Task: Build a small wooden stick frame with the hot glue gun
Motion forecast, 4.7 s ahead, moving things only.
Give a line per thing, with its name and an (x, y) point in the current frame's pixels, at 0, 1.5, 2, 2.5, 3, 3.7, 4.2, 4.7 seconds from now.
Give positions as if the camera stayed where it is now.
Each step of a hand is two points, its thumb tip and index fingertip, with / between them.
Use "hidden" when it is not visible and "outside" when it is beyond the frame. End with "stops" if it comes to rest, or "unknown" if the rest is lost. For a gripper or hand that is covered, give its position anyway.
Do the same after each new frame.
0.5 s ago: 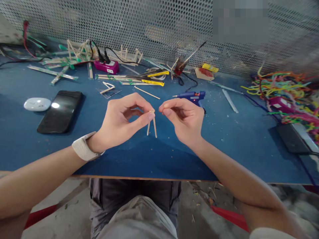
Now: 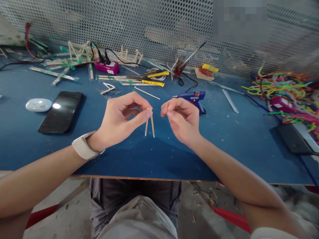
V-shaped pair of wooden sticks: (150, 124) (152, 131) (153, 131) (155, 130) (161, 130) (167, 126) stops
left hand: (157, 110)/(151, 112) (156, 118)/(160, 112) (157, 119)/(160, 119) (159, 119)/(163, 122) (164, 125)/(165, 121) (169, 112)/(174, 112) (167, 111)/(171, 113) (166, 111)/(172, 112)
right hand: (165, 111)/(167, 110) (148, 130)/(152, 125) (149, 130)/(152, 126) (152, 128)/(154, 129) (158, 129)/(159, 130) (164, 122)/(166, 125) (165, 120)/(167, 124) (163, 122)/(165, 124)

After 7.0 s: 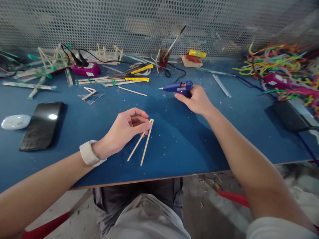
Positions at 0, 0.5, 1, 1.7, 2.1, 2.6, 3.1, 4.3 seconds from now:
V-shaped pair of wooden sticks: (144, 141) (141, 139) (143, 137) (134, 141) (136, 140) (138, 141) (139, 141) (127, 142)
blue hot glue gun: (180, 88) (175, 92) (180, 106) (176, 109) (176, 109) (177, 109) (179, 105) (167, 109)
left hand: (158, 129)/(147, 120) (157, 123)/(149, 120) (155, 121)/(149, 122) (151, 121)/(142, 126) (158, 128)/(145, 129) (159, 130)/(145, 130) (155, 130)/(145, 129) (155, 120)/(148, 126)
right hand: (172, 96)/(179, 97) (172, 92)/(168, 102) (182, 101)/(175, 118) (176, 105)/(175, 122) (175, 105)/(174, 123) (175, 103)/(177, 121) (174, 105)/(168, 115) (116, 72)/(117, 65)

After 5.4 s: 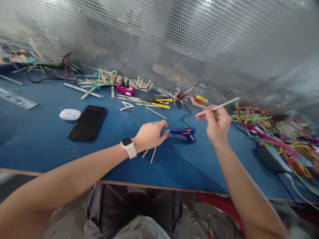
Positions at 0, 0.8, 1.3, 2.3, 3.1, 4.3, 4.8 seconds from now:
long translucent glue stick: (218, 108) (220, 127) (216, 132) (209, 131) (213, 132) stops
left hand: (167, 134)/(165, 128) (169, 143)/(173, 136) (168, 134)/(170, 131) (166, 137)/(172, 130) (171, 135)/(175, 127) (186, 130)/(186, 128) (186, 131)/(186, 129)
right hand: (207, 108)/(205, 110) (203, 129)/(201, 129) (207, 129)/(195, 125) (207, 127)/(194, 127) (212, 125)/(197, 130) (211, 123)/(196, 127) (206, 125)/(201, 122)

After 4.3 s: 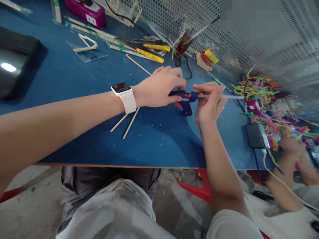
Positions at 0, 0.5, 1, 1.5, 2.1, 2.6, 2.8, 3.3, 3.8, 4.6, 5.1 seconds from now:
blue hot glue gun: (183, 98) (184, 99) (180, 97) (174, 90) (173, 98) stops
long translucent glue stick: (220, 97) (223, 96) (219, 98) (214, 89) (215, 96) (214, 94) (214, 94) (213, 94) (214, 94) stops
left hand: (180, 96)/(180, 94) (179, 98)/(180, 95) (144, 72)/(141, 78) (136, 100)/(141, 107) (135, 102)/(145, 105) (135, 103)/(144, 107) (135, 104)/(144, 106) (133, 104)/(144, 105) (132, 105)/(141, 108) stops
right hand: (222, 84)/(194, 92) (212, 88)/(204, 84) (172, 104)/(173, 103) (171, 90)/(168, 102) (168, 97)/(170, 108) (167, 97)/(170, 108) unknown

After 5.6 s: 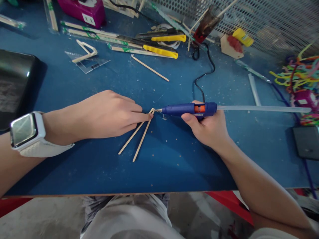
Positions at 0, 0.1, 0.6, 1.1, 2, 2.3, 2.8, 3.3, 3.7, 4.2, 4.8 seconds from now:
blue hot glue gun: (190, 110) (190, 110) (190, 112) (190, 114) (197, 112) (199, 111) (194, 118) (194, 117) (194, 122) (198, 114) (201, 118)
long translucent glue stick: (264, 109) (265, 109) (269, 111) (271, 119) (287, 118) (293, 118) (293, 134) (288, 138) (289, 136) (291, 127) (300, 128)

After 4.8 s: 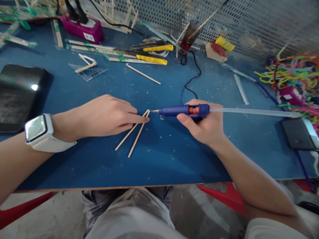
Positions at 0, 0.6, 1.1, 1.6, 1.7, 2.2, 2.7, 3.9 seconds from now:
V-shaped pair of wooden sticks: (136, 132) (136, 132) (136, 132) (136, 132) (136, 132) (136, 132) (135, 130) (129, 126)
blue hot glue gun: (185, 112) (198, 106) (184, 111) (181, 107) (189, 105) (232, 87) (199, 93) (196, 98)
long translucent glue stick: (255, 112) (264, 103) (255, 111) (243, 102) (246, 102) (251, 94) (254, 88) (250, 97)
left hand: (135, 120)/(147, 121) (135, 113)/(139, 116) (134, 106)/(134, 110) (135, 106)/(136, 111) (135, 106)/(136, 111) (136, 107)/(136, 110) (139, 113)/(141, 114) (133, 113)/(126, 117)
right hand: (173, 114)/(185, 118) (191, 107)/(192, 114) (170, 115)/(183, 116) (171, 109)/(181, 115) (184, 106)/(183, 116) (262, 79)/(218, 100) (193, 90)/(195, 99) (178, 151)/(180, 156)

